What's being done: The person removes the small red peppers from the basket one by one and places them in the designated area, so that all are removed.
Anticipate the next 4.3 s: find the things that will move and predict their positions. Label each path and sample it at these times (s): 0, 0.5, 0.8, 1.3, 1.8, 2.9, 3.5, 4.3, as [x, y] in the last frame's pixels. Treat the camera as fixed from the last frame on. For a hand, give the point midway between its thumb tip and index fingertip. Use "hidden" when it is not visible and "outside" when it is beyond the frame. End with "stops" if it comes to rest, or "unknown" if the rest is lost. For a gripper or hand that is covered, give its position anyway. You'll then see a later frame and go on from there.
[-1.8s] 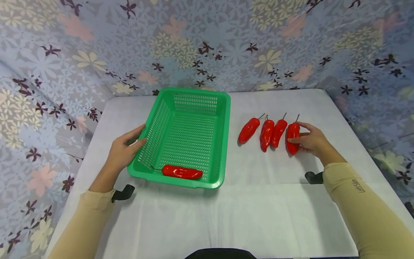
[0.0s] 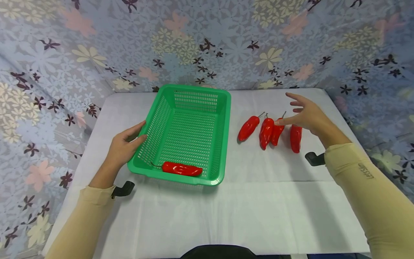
small red pepper: [182, 169] [182, 169] [182, 169] [182, 169] [182, 169] [180, 168] [183, 147] [232, 108]
right hand: [284, 106] [239, 105] [212, 114] [189, 142] [185, 163] [186, 166] [189, 147] [239, 109]

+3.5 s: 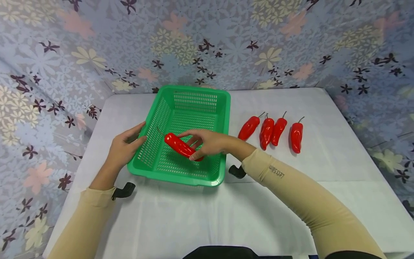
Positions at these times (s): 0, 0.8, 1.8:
small red pepper: [183, 147] [231, 109] [314, 133]
right hand: [189, 148] [239, 109] [319, 129]

